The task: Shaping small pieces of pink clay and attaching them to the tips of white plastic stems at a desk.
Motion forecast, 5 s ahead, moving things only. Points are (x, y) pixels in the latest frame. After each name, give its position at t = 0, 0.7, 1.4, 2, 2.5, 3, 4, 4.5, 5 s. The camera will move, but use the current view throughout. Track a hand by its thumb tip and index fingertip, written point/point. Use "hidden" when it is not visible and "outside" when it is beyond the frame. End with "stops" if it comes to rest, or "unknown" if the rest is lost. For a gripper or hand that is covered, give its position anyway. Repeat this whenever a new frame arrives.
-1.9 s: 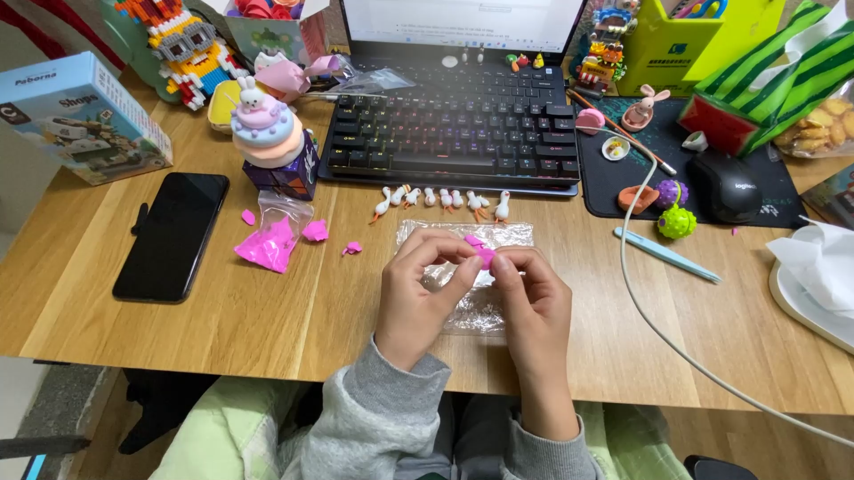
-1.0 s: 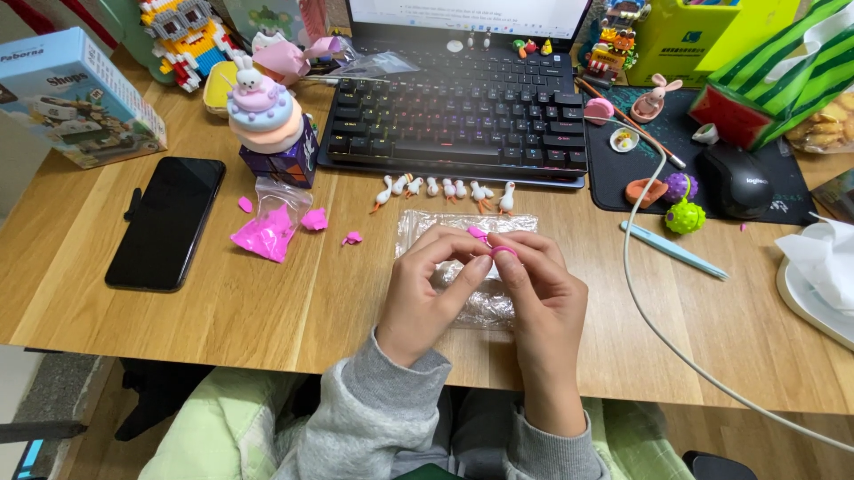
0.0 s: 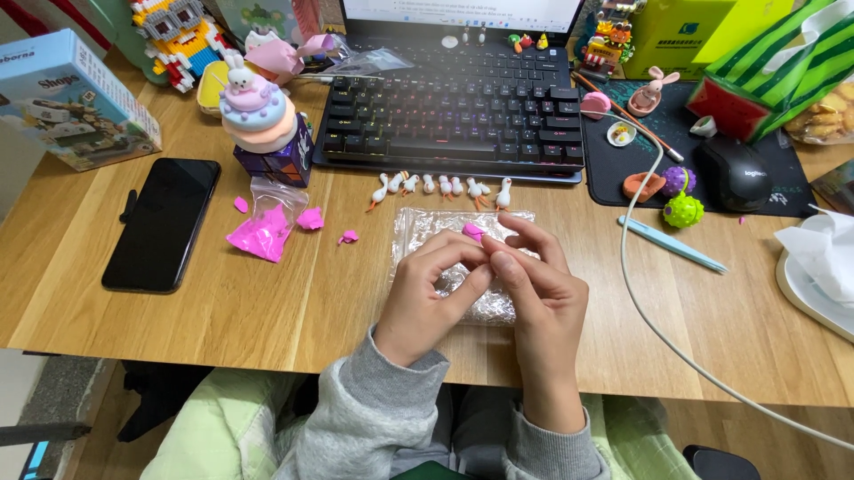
pink clay rose: (472, 232) (472, 232) (475, 236) (477, 239) (479, 234) (463, 216) (490, 193) (486, 193) (476, 232)
flat pink clay petal: (495, 247) (493, 243) (497, 245) (525, 236) (526, 236) (547, 271) (529, 214) (529, 217) (555, 216)
left hand: (494, 266)/(501, 262) (485, 249)/(488, 244) (487, 255)/(488, 245) (464, 246)/(477, 231) (474, 244)/(482, 222) (456, 234)/(473, 206) (491, 218)/(499, 192) (494, 217)/(492, 198) (481, 234)/(470, 229)
right hand: (494, 255)/(490, 231) (493, 246)/(493, 230) (491, 253)/(496, 234) (521, 241)/(522, 228) (534, 233)/(526, 225) (552, 275)/(541, 270) (527, 220)/(532, 207) (530, 220)/(535, 212) (556, 211)/(556, 210)

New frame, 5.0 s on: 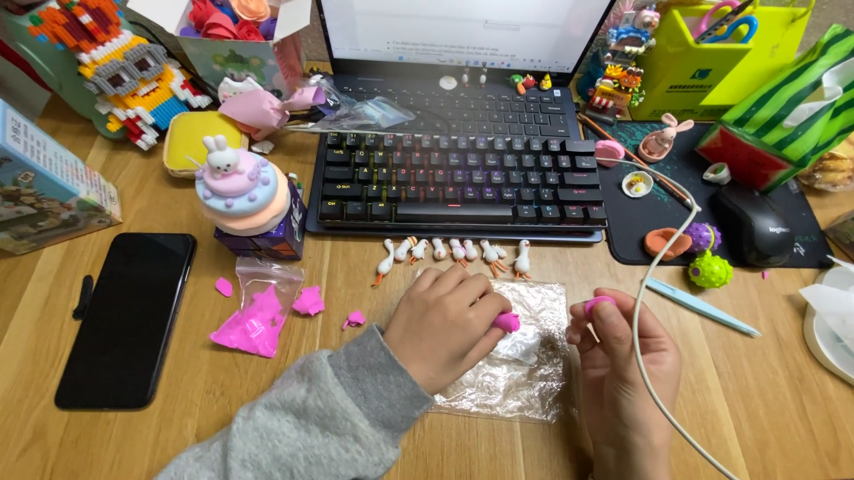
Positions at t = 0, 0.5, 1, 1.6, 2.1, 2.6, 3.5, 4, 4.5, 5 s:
flat pink clay petal: (598, 305) (571, 309) (542, 313) (539, 315) (541, 313) (543, 310) (513, 286) (534, 313) (535, 317) (516, 294)
left hand: (512, 323)/(498, 315) (540, 354)/(536, 308) (534, 319)/(539, 309) (533, 322)/(530, 315) (539, 331)/(541, 317) (535, 321)/(542, 312) (515, 289)/(515, 280) (535, 318)/(539, 312) (541, 334)/(539, 319) (525, 303)/(526, 300)
right hand: (601, 303)/(596, 296) (547, 319)/(549, 315) (540, 326)/(541, 293) (547, 323)/(542, 314) (547, 322)/(540, 310) (548, 319)/(543, 306) (566, 314)/(555, 281) (551, 324)/(545, 297) (547, 319)/(543, 301) (556, 317)/(545, 303)

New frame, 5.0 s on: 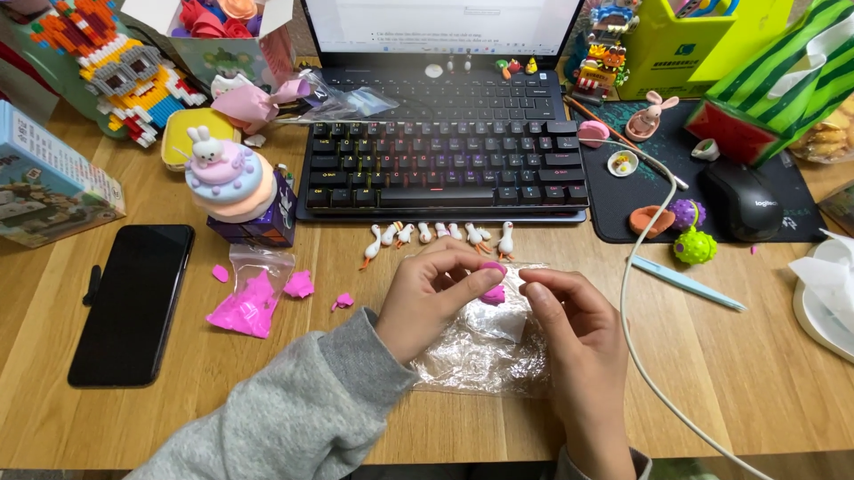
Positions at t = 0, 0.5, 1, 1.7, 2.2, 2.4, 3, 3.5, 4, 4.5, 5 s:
flat pink clay petal: (492, 268) (501, 278) (516, 286) (508, 296) (529, 299) (525, 295) (515, 283) (516, 286) (513, 288) (511, 286) (494, 274)
left hand: (500, 276)/(503, 274) (504, 288)/(508, 270) (512, 300)/(507, 283) (519, 311)/(514, 306) (515, 306)/(520, 303) (517, 309)/(519, 306) (504, 289)/(508, 288) (510, 299)/(512, 278) (505, 292)/(507, 285) (509, 296)/(518, 270) (500, 281)/(506, 283)
right hand: (530, 288)/(521, 276) (517, 292)/(506, 282) (529, 291)/(523, 296) (528, 297)/(509, 282) (520, 300)/(510, 261) (527, 298)/(507, 271) (514, 300)/(513, 277) (525, 295)/(519, 285) (517, 299)/(519, 287) (526, 295)/(518, 285) (714, 267)/(704, 253)

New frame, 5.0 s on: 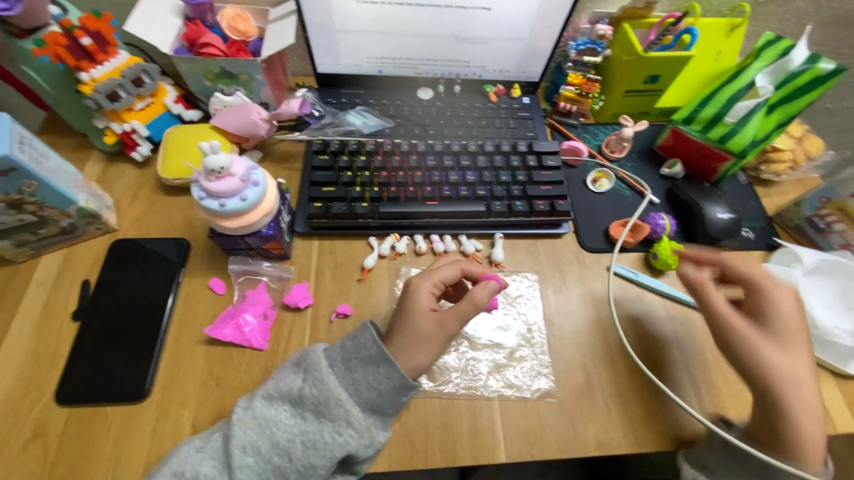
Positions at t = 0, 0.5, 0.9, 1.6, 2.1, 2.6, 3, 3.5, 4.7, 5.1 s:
pink clay rose: (491, 304) (491, 304) (491, 304) (491, 304) (491, 304) (491, 304) (491, 304) (491, 304) (508, 281) (514, 284)
flat pink clay petal: (491, 280) (490, 276) (491, 274) (492, 277) (506, 296) (512, 315) (529, 312) (546, 309) (538, 308) (531, 314)
left hand: (497, 286)/(502, 288) (492, 279)/(499, 283) (493, 277)/(498, 282) (501, 285)/(499, 283) (513, 307)/(513, 294) (517, 324)/(522, 297) (518, 314)/(518, 306) (498, 296)/(510, 285) (507, 294)/(497, 259) (512, 303)/(499, 264)
right hand: (686, 271)/(677, 259) (692, 182)/(692, 173) (675, 208)/(672, 199) (569, 367)/(562, 372) (534, 317)/(529, 296) (524, 321)/(521, 312) (542, 314)/(538, 306) (548, 314)/(546, 313) (538, 315)/(538, 305) (528, 321)/(540, 309)

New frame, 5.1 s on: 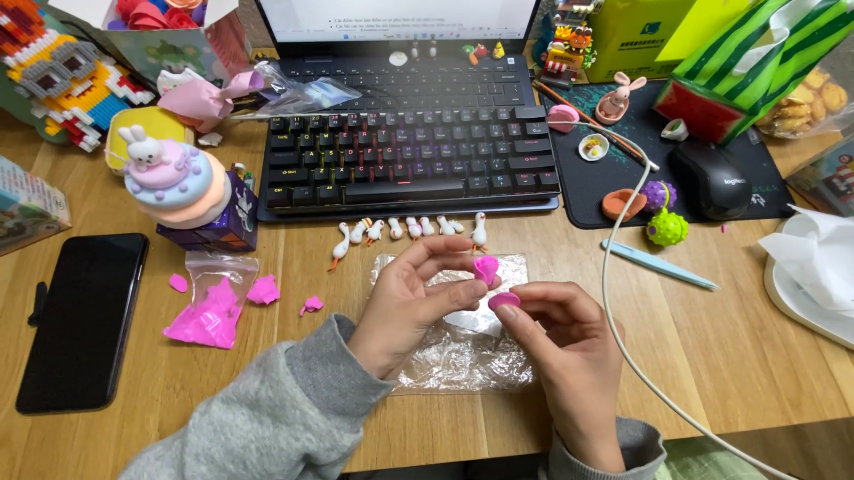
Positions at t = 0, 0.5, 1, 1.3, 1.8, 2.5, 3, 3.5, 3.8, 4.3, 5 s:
pink clay rose: (486, 269) (495, 285) (490, 291) (491, 291) (497, 290) (505, 286) (510, 295) (498, 313) (496, 311) (499, 311) (514, 307)
left hand: (482, 291)/(470, 247) (493, 306)/(484, 255) (496, 320)/(487, 262) (496, 320)/(488, 263) (494, 308)/(488, 263) (485, 294)/(493, 262) (486, 288)/(505, 291) (488, 304)/(489, 293) (483, 296)/(489, 294) (484, 299)/(488, 295) (485, 301)/(492, 289)
right hand: (500, 310)/(514, 295) (509, 308)/(514, 293) (511, 308)/(519, 293) (510, 305)/(518, 290) (510, 301)/(522, 291) (499, 303)/(537, 271) (488, 307)/(511, 288) (483, 316)/(506, 296) (476, 319)/(505, 295) (478, 320)/(503, 288) (492, 311)/(510, 297)

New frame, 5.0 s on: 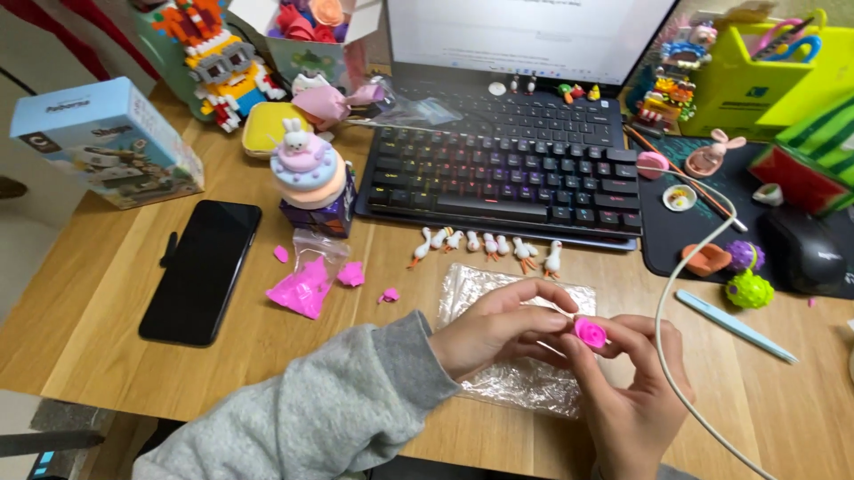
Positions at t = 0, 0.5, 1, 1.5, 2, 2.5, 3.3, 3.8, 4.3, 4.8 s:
pink clay rose: (590, 333) (589, 327) (586, 322) (580, 321) (573, 324) (569, 333) (573, 334) stops
left hand: (565, 322)/(571, 313) (561, 312)/(568, 294) (557, 319)/(580, 295) (554, 317)/(576, 293) (555, 320)/(580, 299) (556, 316)/(561, 318) (557, 322)/(563, 323) (556, 323)/(559, 317) (557, 325)/(558, 311) (556, 333)/(565, 312)
right hand: (568, 333)/(589, 323) (568, 329)/(583, 322) (563, 329)/(584, 310) (559, 330)/(580, 312) (557, 339)/(574, 312) (557, 342)/(571, 312) (557, 345)/(586, 311) (559, 345)/(601, 299) (567, 342)/(591, 317) (561, 342)/(582, 317)

